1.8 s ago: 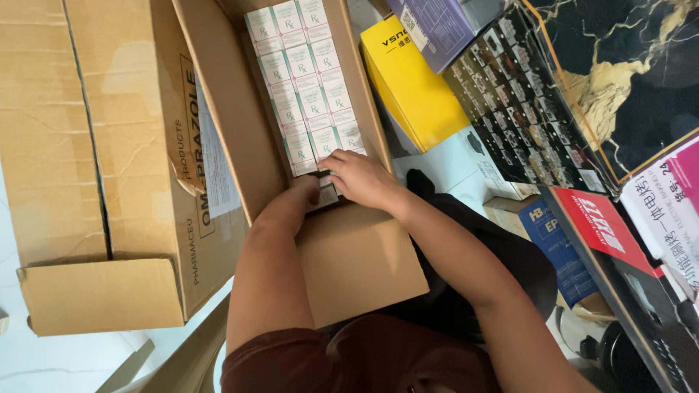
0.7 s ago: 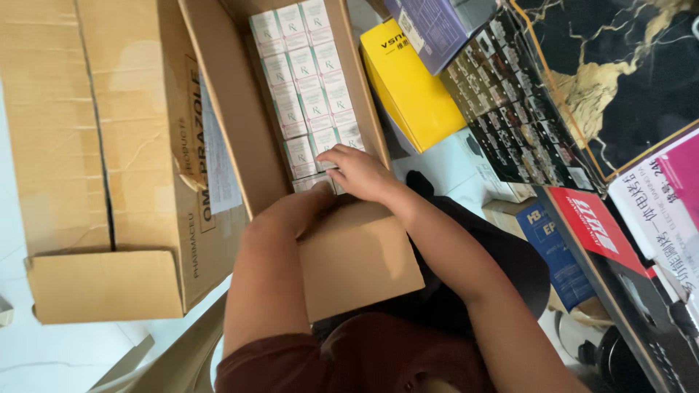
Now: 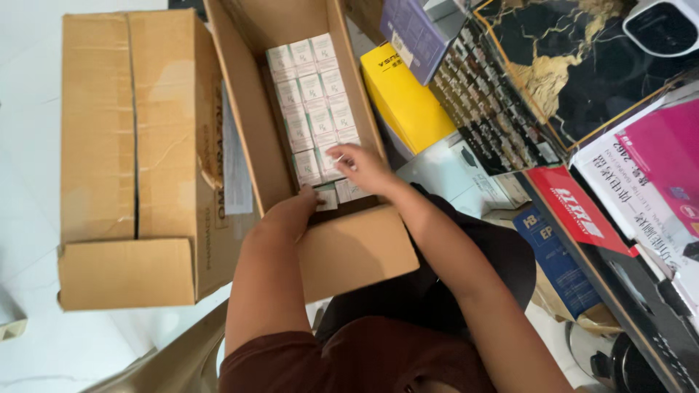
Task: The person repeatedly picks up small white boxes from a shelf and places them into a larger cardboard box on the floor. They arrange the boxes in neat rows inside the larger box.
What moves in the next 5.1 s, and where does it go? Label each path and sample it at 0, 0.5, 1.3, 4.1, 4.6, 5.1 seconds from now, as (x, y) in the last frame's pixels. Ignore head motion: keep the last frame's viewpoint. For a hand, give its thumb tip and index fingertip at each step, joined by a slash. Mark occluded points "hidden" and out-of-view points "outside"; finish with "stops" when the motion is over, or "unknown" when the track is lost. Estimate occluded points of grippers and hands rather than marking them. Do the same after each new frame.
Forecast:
right hand: (337, 165)/(329, 153) (331, 164)/(323, 153) (399, 118)/(399, 90) unknown

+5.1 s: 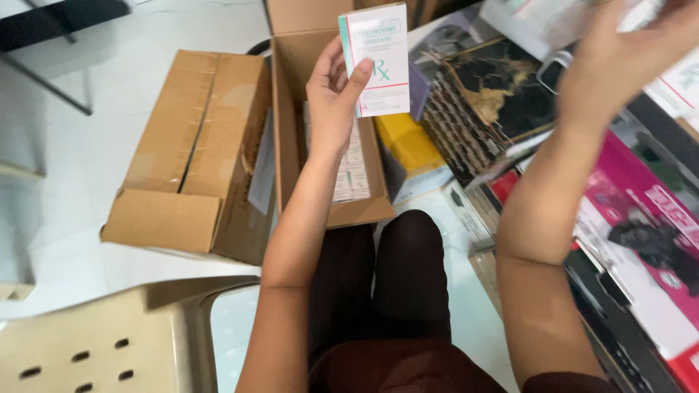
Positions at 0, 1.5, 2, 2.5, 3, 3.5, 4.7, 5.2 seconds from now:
small white medicine box: (377, 61) (319, 114) (322, 116) (339, 117) (338, 113) (337, 121) (332, 123) (331, 122)
small white medicine box: hidden (366, 103) (347, 98) (348, 89) (360, 110) (358, 119) (351, 121) (346, 118)
left hand: (366, 64)/(350, 33) (300, 110)/(316, 102) (307, 114)/(327, 110) (324, 110)/(328, 102) (323, 110)/(326, 102) (327, 114)/(322, 102) (322, 113)/(323, 109) (325, 114)/(328, 117)

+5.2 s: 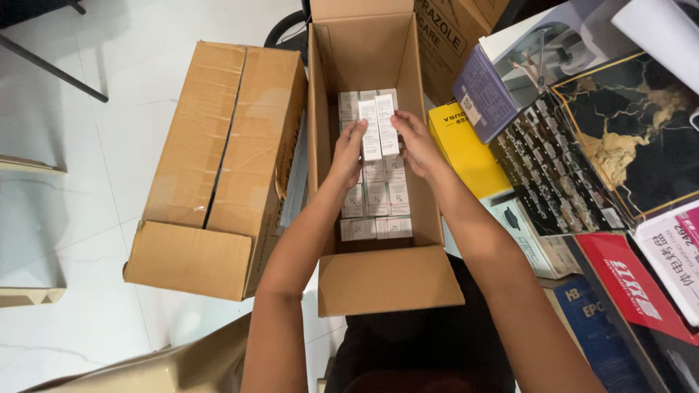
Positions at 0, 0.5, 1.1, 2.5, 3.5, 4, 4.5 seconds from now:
small white medicine box: (369, 130) (367, 126) (372, 127) (398, 215) hidden hidden hidden
small white medicine box: (388, 126) (385, 122) (390, 123) (489, 152) (408, 150) (375, 161) (385, 164)
left hand: (363, 122)/(364, 119) (362, 117)/(360, 117) (365, 118)/(360, 116) (398, 231)/(391, 203) (387, 157)/(381, 154) (371, 168)/(363, 153) (382, 170)/(373, 150)
right hand: (395, 118)/(390, 114) (392, 114)/(389, 111) (398, 115)/(393, 112) (499, 152)/(497, 138) (418, 149)/(415, 137) (383, 163)/(380, 147) (397, 163)/(392, 147)

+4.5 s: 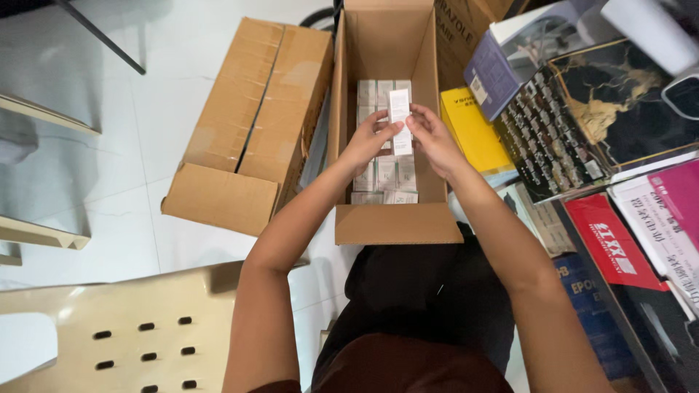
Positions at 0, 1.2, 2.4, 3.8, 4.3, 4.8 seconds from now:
small white medicine box: (401, 122) (396, 173) hidden hidden hidden hidden
left hand: (398, 124)/(389, 113) (392, 189)/(399, 165) (399, 132)/(398, 99) outside unknown
right hand: (412, 119)/(407, 109) (423, 133)/(420, 123) (441, 102)/(441, 86) unknown

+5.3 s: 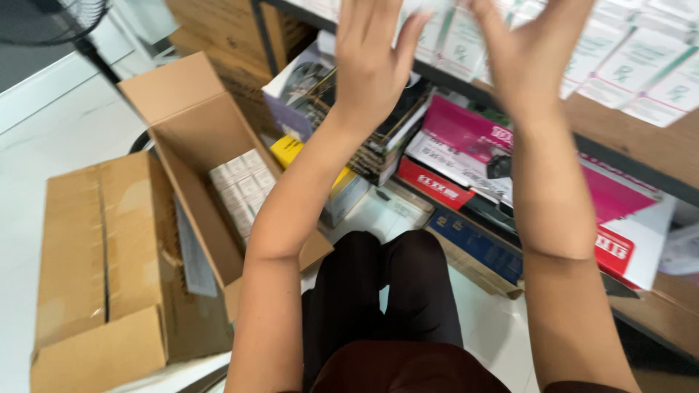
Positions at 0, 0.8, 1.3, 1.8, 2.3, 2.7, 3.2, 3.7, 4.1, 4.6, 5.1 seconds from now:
small white medicine box: hidden (232, 252) (243, 251) (249, 249) (258, 249) (251, 246) (247, 244) (248, 243) (250, 241) (264, 231) (297, 213)
small white medicine box: hidden (241, 235) (245, 233) (260, 228) (259, 230) (259, 229) (259, 231) (260, 231) (262, 229) (278, 220) (311, 204)
left hand: (419, 22)/outside (202, 246)/(220, 233) (212, 245)/(234, 234) (214, 237)/(233, 232) (228, 234)/(250, 228) (230, 235)/(229, 229) (226, 234)/(227, 226) (226, 234)/(234, 227) (229, 232)/(237, 225) (245, 218)/(252, 212) (280, 197)/(286, 193)

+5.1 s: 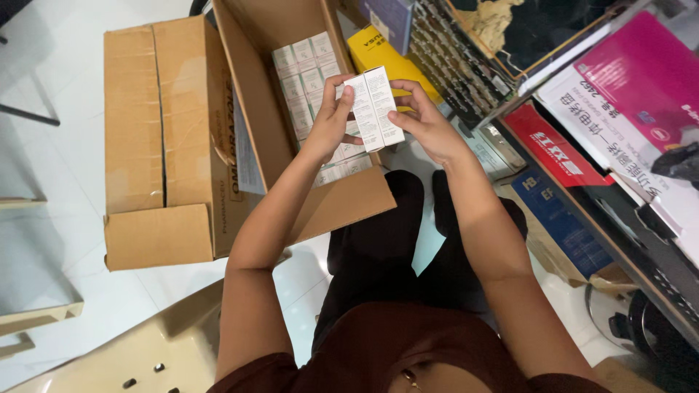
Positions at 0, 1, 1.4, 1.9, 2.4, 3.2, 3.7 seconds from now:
small white medicine box: (364, 114) (298, 130) (293, 133) (300, 110) (326, 133) hidden hidden
small white medicine box: (384, 106) (325, 116) (325, 119) (319, 87) (327, 80) (334, 87) (339, 121)
left hand: (348, 88)/(354, 81) (275, 115)/(273, 109) (276, 107)/(291, 110) (288, 89)/(290, 95) (330, 108)/(327, 90) (321, 98)/(320, 91) (324, 105)/(315, 91)
right hand: (390, 114)/(391, 86) (335, 119)/(329, 101) (334, 118)/(332, 107) (330, 84)/(325, 75) (339, 80)/(335, 70) (346, 84)/(340, 77) (346, 120)/(340, 107)

